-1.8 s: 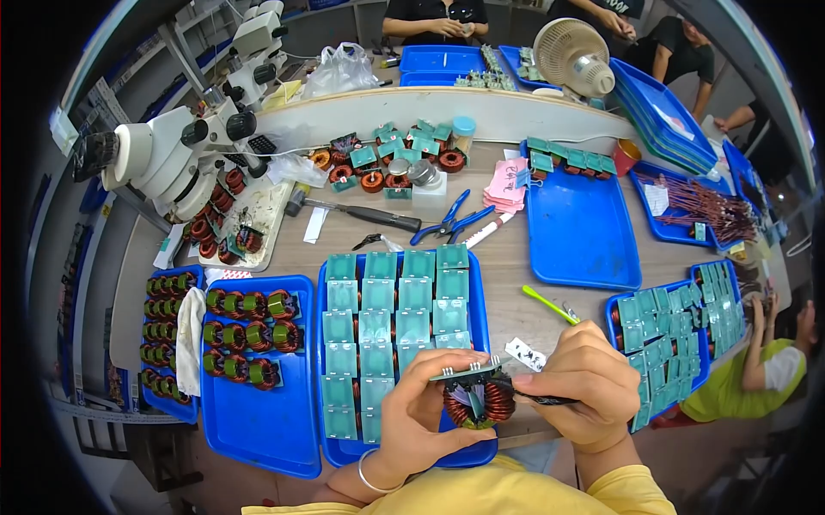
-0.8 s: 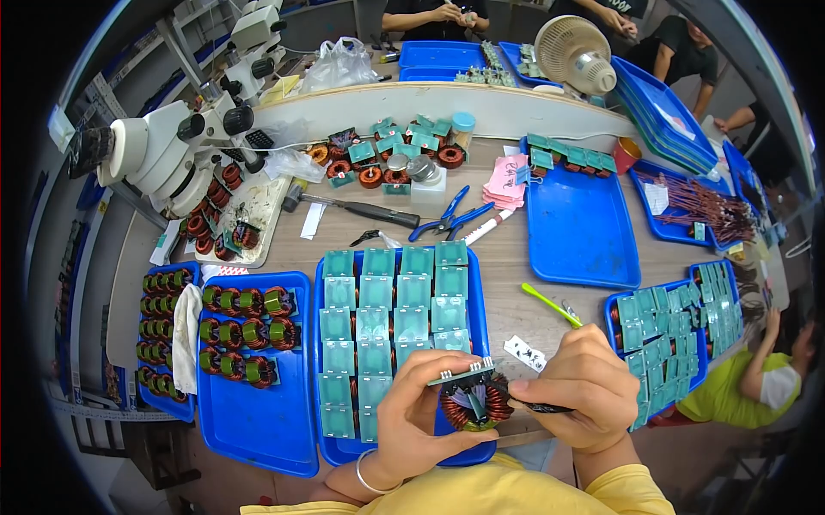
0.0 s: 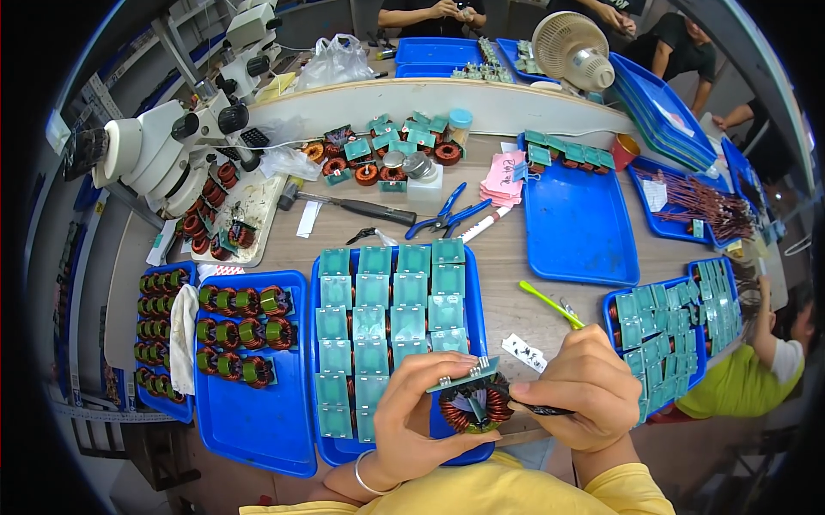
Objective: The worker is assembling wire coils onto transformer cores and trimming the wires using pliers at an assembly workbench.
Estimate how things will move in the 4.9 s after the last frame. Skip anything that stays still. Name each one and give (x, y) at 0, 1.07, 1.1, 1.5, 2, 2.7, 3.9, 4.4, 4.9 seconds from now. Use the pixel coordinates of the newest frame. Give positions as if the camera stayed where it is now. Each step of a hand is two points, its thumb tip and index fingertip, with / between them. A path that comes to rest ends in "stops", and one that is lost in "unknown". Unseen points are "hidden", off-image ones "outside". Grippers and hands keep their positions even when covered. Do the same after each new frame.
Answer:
copper toroidal coil on green board: hidden (474, 403) (473, 403) (474, 401) (476, 403) (476, 396) (480, 393) (488, 401) (492, 406)
black pointed hand tool: (539, 406) (533, 405) (533, 405) (537, 403) (539, 402) (559, 351) (546, 311) (529, 321) (549, 325)
right hand: (518, 404)/(517, 381) (514, 399)/(517, 385) (513, 399)/(518, 388) (516, 397)/(515, 376) (515, 390)/(521, 385) (542, 376)/(552, 332) (537, 391)/(557, 306) (502, 426)/(525, 323) (503, 433)/(546, 328)

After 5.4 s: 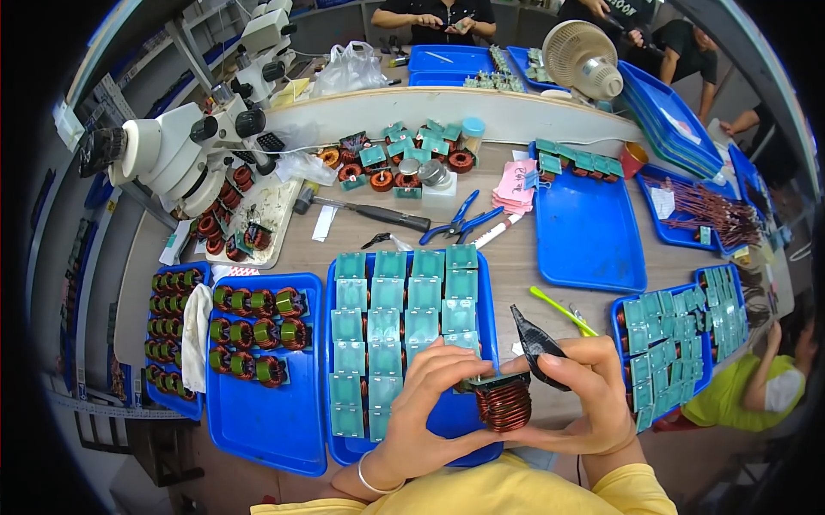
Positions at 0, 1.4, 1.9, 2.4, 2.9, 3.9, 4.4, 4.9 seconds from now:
copper toroidal coil on green board: (503, 400) (497, 405) (507, 398) (374, 426) (291, 373) (296, 368) stops
copper toroidal coil on green board: (379, 424) (379, 424) (379, 424) (379, 424) (379, 424) (379, 424) (379, 424) (407, 379)
black pointed hand tool: (539, 348) (555, 333) (562, 322) (523, 337) (537, 321) (535, 303) (498, 315) (516, 297)
left hand: (502, 434)/(481, 369) (494, 447)/(464, 370) (506, 420)/(463, 367) (399, 442)/(370, 404) (308, 387)/(289, 356) (329, 412)/(309, 379) (381, 435)/(385, 418) (389, 375)/(396, 350)
right hand: (508, 430)/(529, 355) (506, 438)/(551, 344) (510, 428)/(568, 328) (500, 433)/(525, 315) (537, 360)/(532, 316) (537, 320)/(531, 291) (509, 320)/(499, 307) (521, 301)/(512, 289)

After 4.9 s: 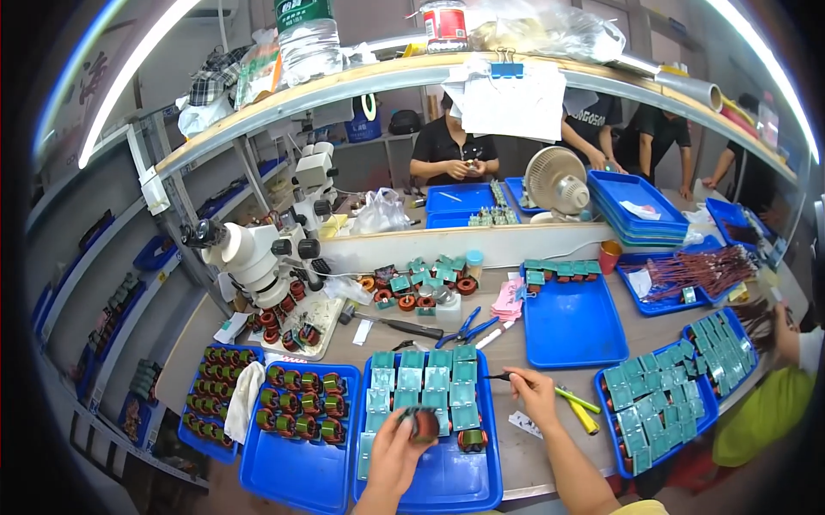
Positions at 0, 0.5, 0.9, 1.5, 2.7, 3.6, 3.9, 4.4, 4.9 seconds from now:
copper toroidal coil on green board: (419, 426) (462, 378) (454, 388) (456, 392) (456, 396) (455, 400) (442, 401) (445, 406) (448, 407)
black pointed hand tool: (507, 377) (527, 362) (490, 334) (484, 345) (493, 347) (493, 345) (500, 346) (525, 381) (501, 386)
left hand: (406, 423)/(412, 409) (476, 405)/(453, 362) (467, 419)/(442, 371) (471, 426)/(445, 375) (469, 430)/(442, 384) (474, 433)/(442, 387) (476, 430)/(435, 382) (474, 425)/(444, 387) (471, 430)/(443, 389)
right hand: (510, 380)/(503, 372) (538, 362)/(532, 356) (477, 415)/(495, 327) (475, 419)/(483, 338) (477, 427)/(488, 343) (476, 424)/(493, 340) (491, 388)/(506, 343) (539, 372)/(536, 373) (508, 396)/(508, 376)

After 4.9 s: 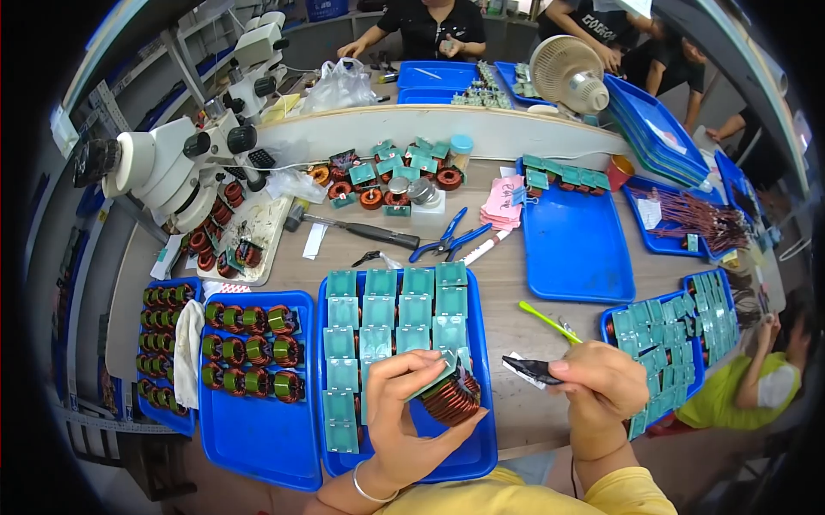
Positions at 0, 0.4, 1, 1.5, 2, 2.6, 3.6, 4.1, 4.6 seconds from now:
copper toroidal coil on green board: (449, 391) (455, 393) (459, 401) (472, 397) (484, 403) (491, 405) (491, 403) stops
black pointed hand tool: (535, 371) (547, 387) (523, 402) (538, 323) (523, 339) (524, 345) (537, 417) (525, 418) (524, 412)
left hand: (475, 409)/(442, 366) (483, 417)/(447, 364) (492, 424)/(455, 370) (475, 440)/(448, 356) (485, 446)/(459, 371) (494, 444)/(479, 356) (504, 445)/(482, 377) (502, 442)/(483, 382) (499, 435)/(480, 382)
right hand: (541, 384)/(550, 363) (549, 389)/(555, 369) (519, 415)/(527, 393) (496, 440)/(542, 309) (493, 437)/(519, 324) (494, 436)/(524, 329) (524, 435)/(544, 414) (516, 435)/(535, 419) unknown

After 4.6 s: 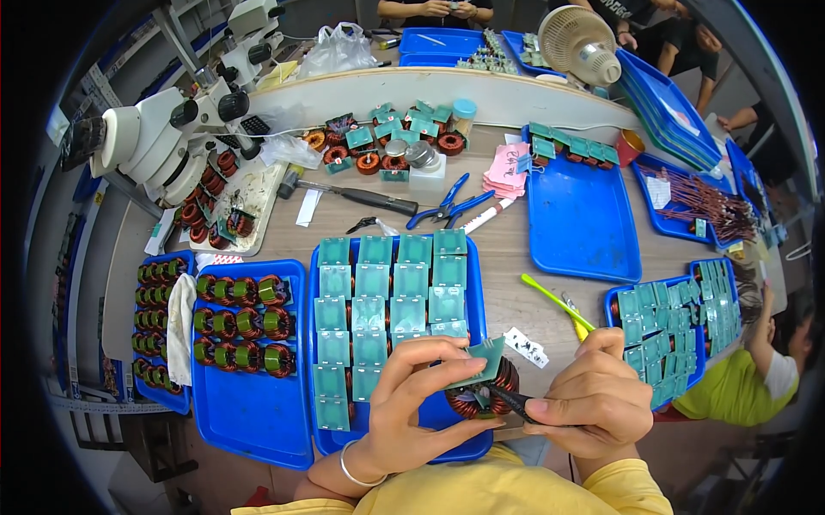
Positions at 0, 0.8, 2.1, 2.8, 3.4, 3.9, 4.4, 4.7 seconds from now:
black pointed hand tool: (523, 401) (522, 391) (525, 385) (521, 388) stops

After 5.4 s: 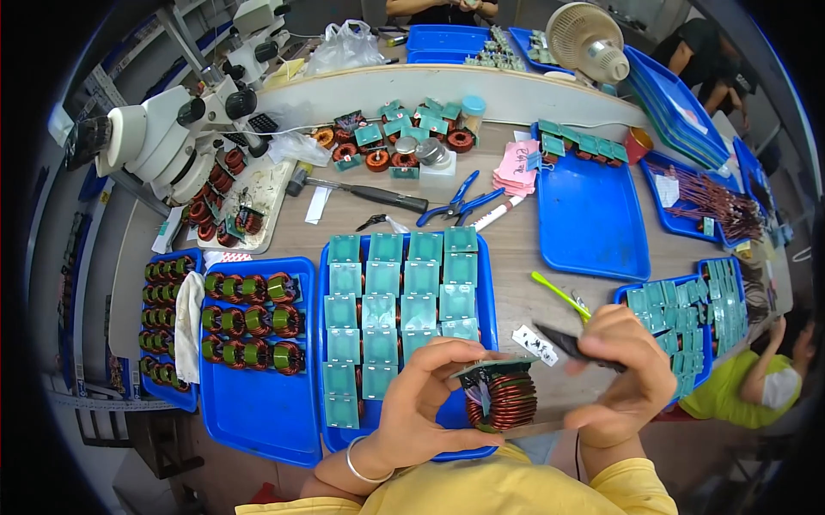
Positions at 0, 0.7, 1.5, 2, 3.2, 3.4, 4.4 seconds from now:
copper toroidal coil on green board: (499, 395) (491, 387) (501, 392) (502, 394) (502, 391) (494, 402) (231, 403)
black pointed hand tool: (576, 348) (553, 304) (537, 317) (557, 324) (549, 331) (574, 327) (603, 319)
left hand: (501, 446)/(480, 351) (503, 419)/(488, 335) (498, 429)/(484, 352) (502, 434)/(472, 359) (495, 406)/(510, 394) (481, 421)/(484, 396) (243, 420)/(220, 390)
right hand: (535, 436)/(570, 353) (509, 438)/(551, 297) (508, 429)/(535, 311) (510, 433)/(557, 321) (504, 424)/(561, 329) (497, 444)/(568, 319) (541, 441)/(614, 281)

